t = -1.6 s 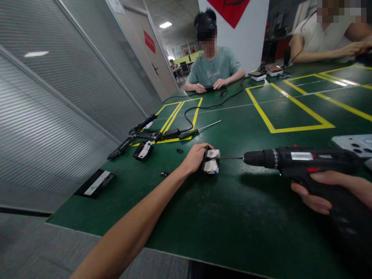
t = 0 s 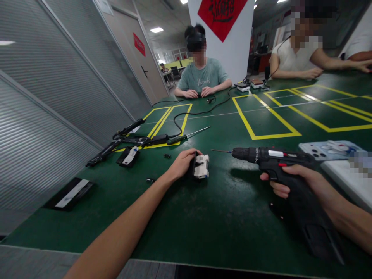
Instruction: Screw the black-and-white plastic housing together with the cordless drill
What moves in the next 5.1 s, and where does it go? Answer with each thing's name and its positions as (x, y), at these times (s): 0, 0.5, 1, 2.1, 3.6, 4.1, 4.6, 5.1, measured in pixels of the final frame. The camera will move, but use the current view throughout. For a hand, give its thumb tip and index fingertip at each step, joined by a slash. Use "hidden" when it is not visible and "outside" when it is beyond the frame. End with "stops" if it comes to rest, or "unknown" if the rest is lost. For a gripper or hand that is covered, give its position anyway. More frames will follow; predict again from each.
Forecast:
black cordless drill: (285, 166) (283, 166) (284, 166) hidden (255, 173) stops
white plastic module: (202, 166) (202, 166) (202, 167) (198, 169) (199, 172) (199, 171) (193, 171) (193, 171)
black plastic housing: (194, 164) (194, 164) (194, 166) (190, 169) (190, 171) (190, 171) hidden hidden
small black plastic clip: (276, 211) (276, 211) (276, 211) (276, 211) hidden (273, 200) (238, 175) (215, 168)
left hand: (195, 156)/(203, 158) (196, 155)/(203, 158) (198, 152)/(204, 157) (195, 156)/(203, 159) (198, 157)/(204, 162) (197, 157)/(204, 162) (202, 154)/(207, 151) (217, 173)/(220, 165)

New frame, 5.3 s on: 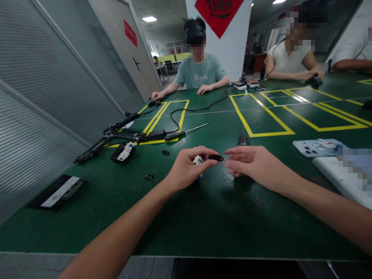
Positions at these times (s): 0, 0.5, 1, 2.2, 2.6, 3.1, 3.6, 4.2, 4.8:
small black plastic clip: (216, 157) (225, 173) (229, 177) hidden hidden (227, 177) (227, 176) stops
left hand: (218, 164)/(219, 157) (227, 177)/(229, 171) (232, 182)/(234, 179) (230, 175)/(235, 168) (230, 173)/(234, 169) (227, 173)/(230, 165) (226, 174)/(231, 164) (224, 175)/(230, 162) (225, 177)/(232, 164)
right hand: (224, 163)/(222, 155) (261, 200)/(256, 206) (263, 203)/(254, 208) (234, 175)/(225, 168) (236, 176)/(226, 175) (234, 175)/(227, 172) (232, 171)/(231, 154) (234, 167)/(240, 142) (233, 172)/(232, 155)

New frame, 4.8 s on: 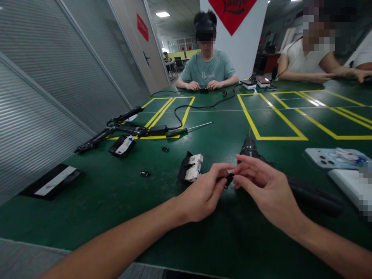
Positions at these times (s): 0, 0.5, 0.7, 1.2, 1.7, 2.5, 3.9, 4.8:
left hand: (226, 183)/(235, 169) (226, 186)/(235, 180) (226, 182)/(233, 178) (230, 183)/(233, 176) (218, 165)/(227, 172) (233, 179)/(231, 174) (235, 190)/(235, 183) (155, 158)/(162, 152)
right hand: (235, 178)/(235, 159) (236, 180)/(232, 179) (234, 178)/(230, 178) (237, 176)/(233, 174) (241, 172)/(238, 173) (238, 177)/(231, 170) (237, 185)/(229, 181) (234, 189)/(226, 184)

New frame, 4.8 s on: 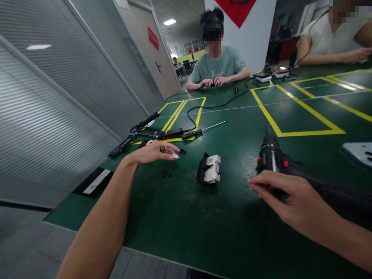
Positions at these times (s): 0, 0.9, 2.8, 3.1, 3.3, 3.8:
white plastic module: (213, 169) (213, 169) (271, 152) (280, 146) (276, 152) (195, 130)
black plastic housing: (202, 169) (202, 169) (180, 136) (206, 150) (207, 150) (182, 137)
left hand: (174, 160)/(180, 154) (174, 161)/(176, 161) (177, 142)/(183, 123) (199, 151)/(210, 142) (201, 152)/(209, 144) (181, 138)/(189, 131)
right hand: (257, 191)/(248, 186) (258, 193)/(249, 190) (270, 165)/(285, 134) (299, 145)/(276, 143) (285, 152)/(270, 149) (193, 132)/(197, 124)

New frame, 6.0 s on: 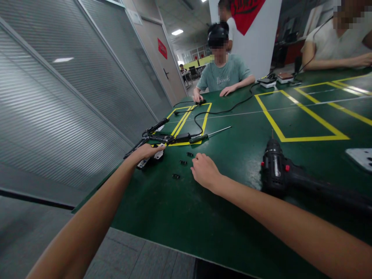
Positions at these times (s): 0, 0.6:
left hand: (164, 148)/(154, 155) (168, 145)/(161, 143)
right hand: (191, 168)/(193, 164) (180, 160)/(181, 157)

